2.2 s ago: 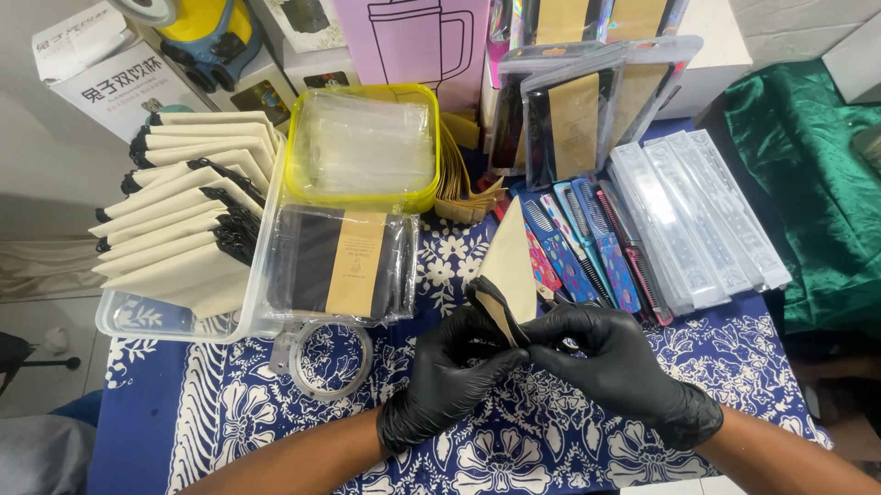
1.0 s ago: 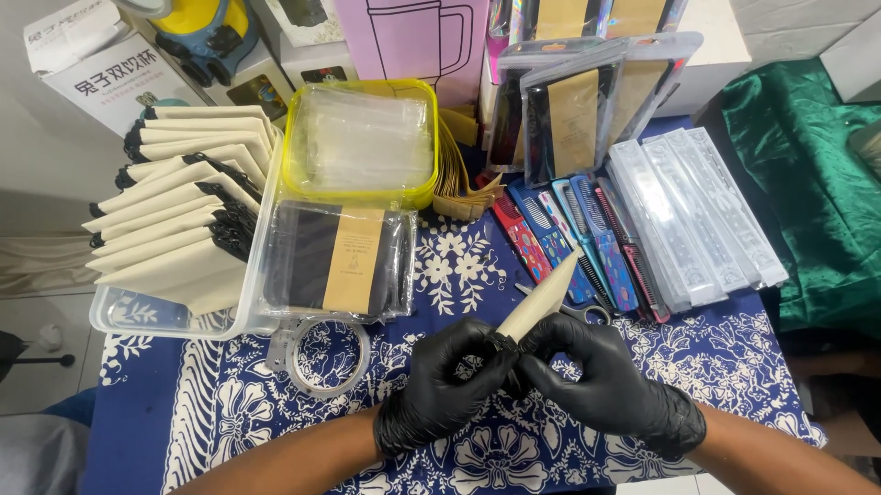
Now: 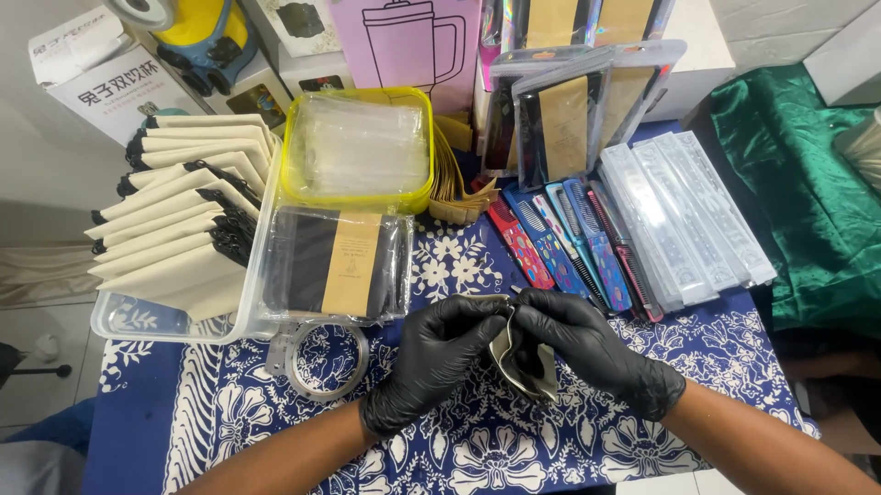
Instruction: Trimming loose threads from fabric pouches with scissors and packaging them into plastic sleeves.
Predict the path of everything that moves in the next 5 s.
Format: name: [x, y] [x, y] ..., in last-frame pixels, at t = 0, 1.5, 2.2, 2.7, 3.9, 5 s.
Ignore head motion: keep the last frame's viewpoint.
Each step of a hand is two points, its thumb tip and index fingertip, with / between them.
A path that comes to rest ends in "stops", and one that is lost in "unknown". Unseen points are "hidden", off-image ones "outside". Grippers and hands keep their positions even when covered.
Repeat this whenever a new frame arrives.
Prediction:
cream fabric pouch with black zipper: [520, 352] [516, 348] [518, 346] [524, 350] [521, 343] [509, 290]
left hand: [501, 322]/[503, 302] [500, 339]/[504, 321] [490, 325]/[494, 310] [501, 334]/[502, 313] [504, 334]/[510, 316] [518, 345]/[505, 295]
right hand: [520, 311]/[498, 323] [516, 350]/[517, 336] [559, 326]/[524, 315] [516, 334]/[527, 321] [522, 331]/[522, 296] [525, 345]/[523, 287]

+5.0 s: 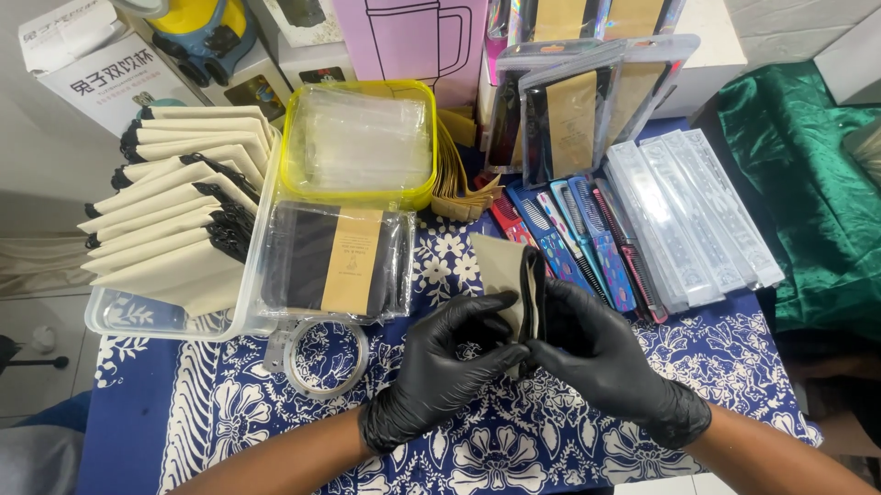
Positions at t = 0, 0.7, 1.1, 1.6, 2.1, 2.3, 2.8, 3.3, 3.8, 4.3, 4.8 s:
cream fabric pouch with black zipper: [513, 290] [520, 278] [515, 273] [520, 270] [521, 280] [511, 281] [501, 284] [508, 309] [518, 320] [525, 326] [514, 332]
left hand: [522, 348]/[510, 296] [519, 347]/[516, 310] [512, 339]/[512, 304] [516, 367]/[512, 311] [499, 355]/[493, 328] [499, 363]/[495, 340] [505, 361]/[498, 351] [508, 376]/[511, 369] [521, 401]/[520, 402] [523, 422]/[529, 412] [545, 409]/[534, 366]
right hand: [529, 347]/[527, 288] [530, 351]/[522, 295] [529, 344]/[525, 300] [541, 333]/[531, 302] [532, 349]/[547, 342] [513, 379]/[542, 355] [530, 363]/[531, 347] [548, 331]/[554, 326] [586, 287]/[596, 280] [602, 278]/[615, 275] [583, 294]/[578, 287]

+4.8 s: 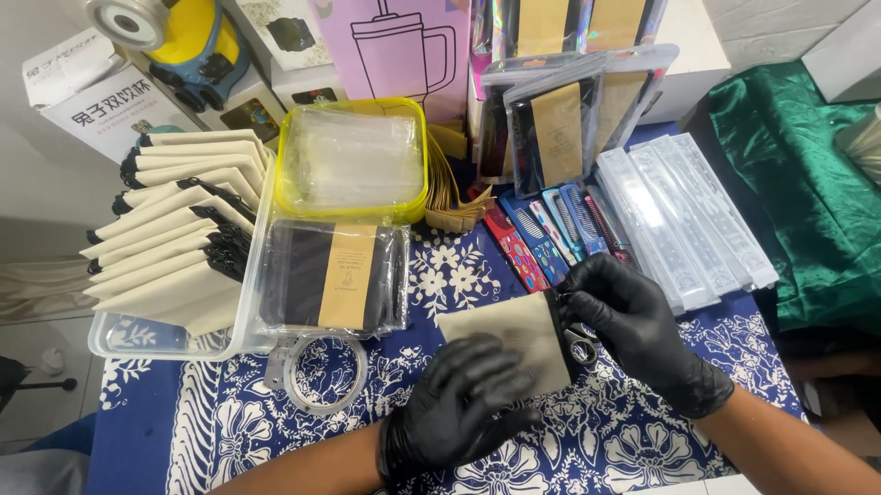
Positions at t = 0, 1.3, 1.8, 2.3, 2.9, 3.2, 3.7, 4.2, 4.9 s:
cream fabric pouch with black zipper: [507, 342] [529, 335] [525, 338] [526, 341] [548, 341] [533, 337] [531, 344] [523, 329] [536, 340]
kraft paper label band: hidden hidden [478, 190] [452, 215] [513, 342] [550, 306] [556, 308] [553, 332] [519, 349]
left hand: [539, 419]/[525, 376] [451, 225]/[457, 227] [456, 192]/[456, 198] [417, 165]/[420, 176] [488, 316]/[485, 311] [513, 357]/[469, 284] [493, 330]/[469, 280] [475, 320]/[467, 303] [484, 340]/[485, 330]
right hand: [573, 302]/[569, 295] [551, 291]/[550, 283] [549, 292]/[545, 287] [549, 295]/[546, 285] [538, 334]/[523, 321] [569, 289]/[561, 289] [570, 289]/[567, 275] [564, 308]/[564, 263] [529, 335]/[533, 309]

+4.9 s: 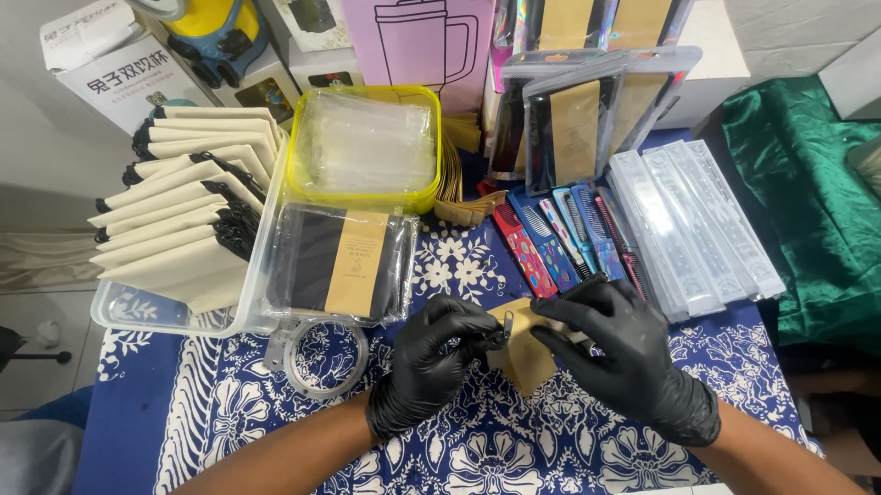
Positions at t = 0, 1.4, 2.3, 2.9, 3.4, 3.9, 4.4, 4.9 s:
cream fabric pouch with black zipper: [542, 337] [513, 270] [561, 353] [550, 350] [552, 332] [553, 320] stops
kraft paper label band: [526, 344] [491, 304] [523, 358] [516, 352] [524, 330] [522, 318] stops
left hand: [491, 333]/[493, 323] [476, 307]/[473, 287] [514, 352]/[510, 341] [510, 341]/[508, 326] [503, 332]/[505, 311] [526, 383]/[522, 345] [520, 377]/[521, 348] [519, 370]/[521, 351]
right hand: [537, 331]/[542, 305] [536, 335]/[528, 333] [559, 335]/[528, 307] [536, 341]/[521, 325] [547, 319]/[540, 298] [551, 309]/[557, 292] [536, 317]/[532, 270] [532, 306]/[526, 262]

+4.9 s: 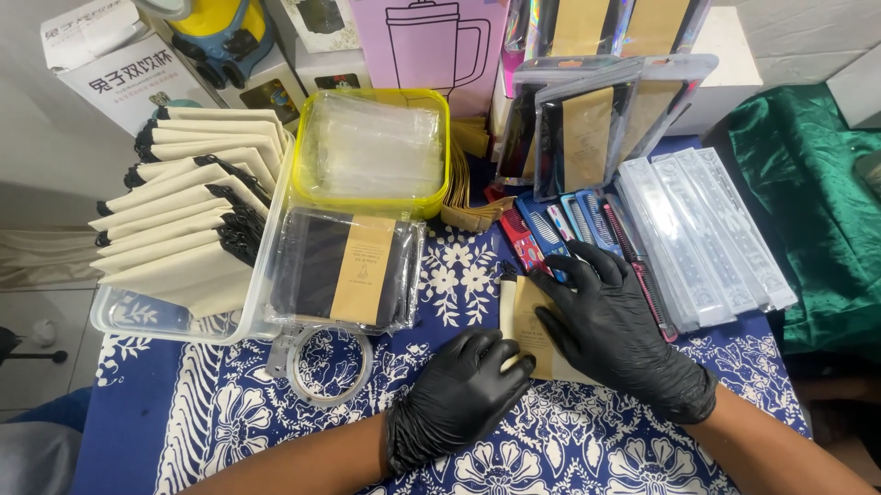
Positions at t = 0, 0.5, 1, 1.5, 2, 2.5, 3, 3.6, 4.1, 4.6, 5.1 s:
clear plastic sleeve: hidden hidden hidden [581, 188] [569, 319] [531, 351] [526, 361] [541, 383] [537, 375] [547, 359] [551, 354]
left hand: [527, 379]/[529, 359] [535, 389]/[540, 343] [473, 282]/[426, 219] [524, 372]/[519, 322] [557, 443]/[544, 406] [508, 338]/[510, 319] [482, 318]/[503, 311] [493, 324]/[510, 328] [491, 321]/[508, 326] [513, 354]/[519, 313] [506, 326]/[522, 309]
right hand: [540, 313]/[534, 269] [543, 324]/[539, 286] [541, 332]/[538, 287] [548, 350]/[551, 292] [583, 300]/[577, 276] [564, 336]/[555, 286] [565, 332]/[561, 315] [563, 338]/[559, 309] [558, 345]/[556, 319] [583, 296]/[583, 290] [605, 284]/[592, 287]

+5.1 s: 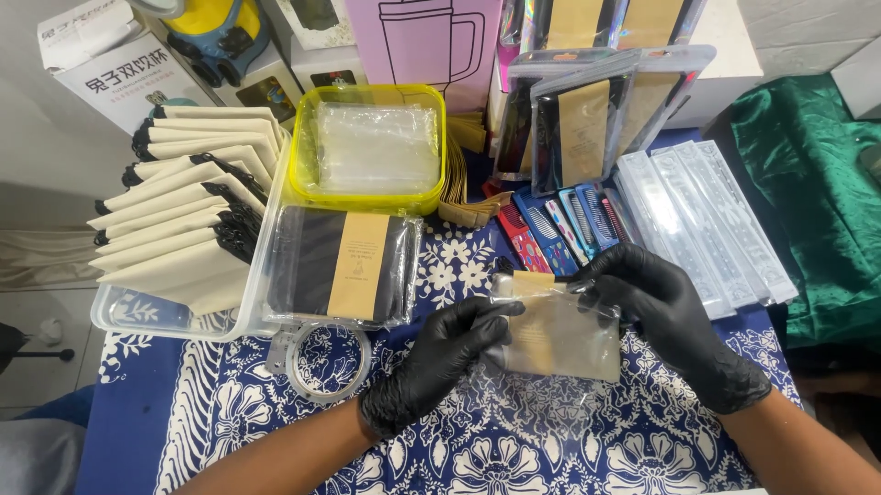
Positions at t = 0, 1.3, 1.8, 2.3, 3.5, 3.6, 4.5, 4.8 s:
cream fabric pouch with black zipper: [557, 326] [557, 326] [562, 332] [562, 337] [569, 311] [572, 311] [565, 311] [574, 297]
kraft paper label band: [531, 322] [531, 322] [533, 328] [532, 331] [546, 297] [546, 294] [546, 299] [562, 286]
clear plastic sleeve: [548, 352] [540, 366] [503, 408] [507, 417] [504, 417] [501, 417] [512, 403] [538, 391]
left hand: [502, 325]/[518, 307] [502, 329]/[508, 349] [507, 362]/[527, 300] [513, 352]/[529, 312] [519, 345]/[526, 335] [516, 340]/[522, 336] [511, 333]/[517, 312] [521, 352]/[522, 324]
right hand: [603, 281]/[589, 284] [601, 271]/[592, 255] [570, 303]/[573, 280] [572, 302]/[568, 283] [611, 281]/[606, 269] [623, 280]/[613, 265] [590, 316]/[576, 285] [600, 293]/[601, 278]

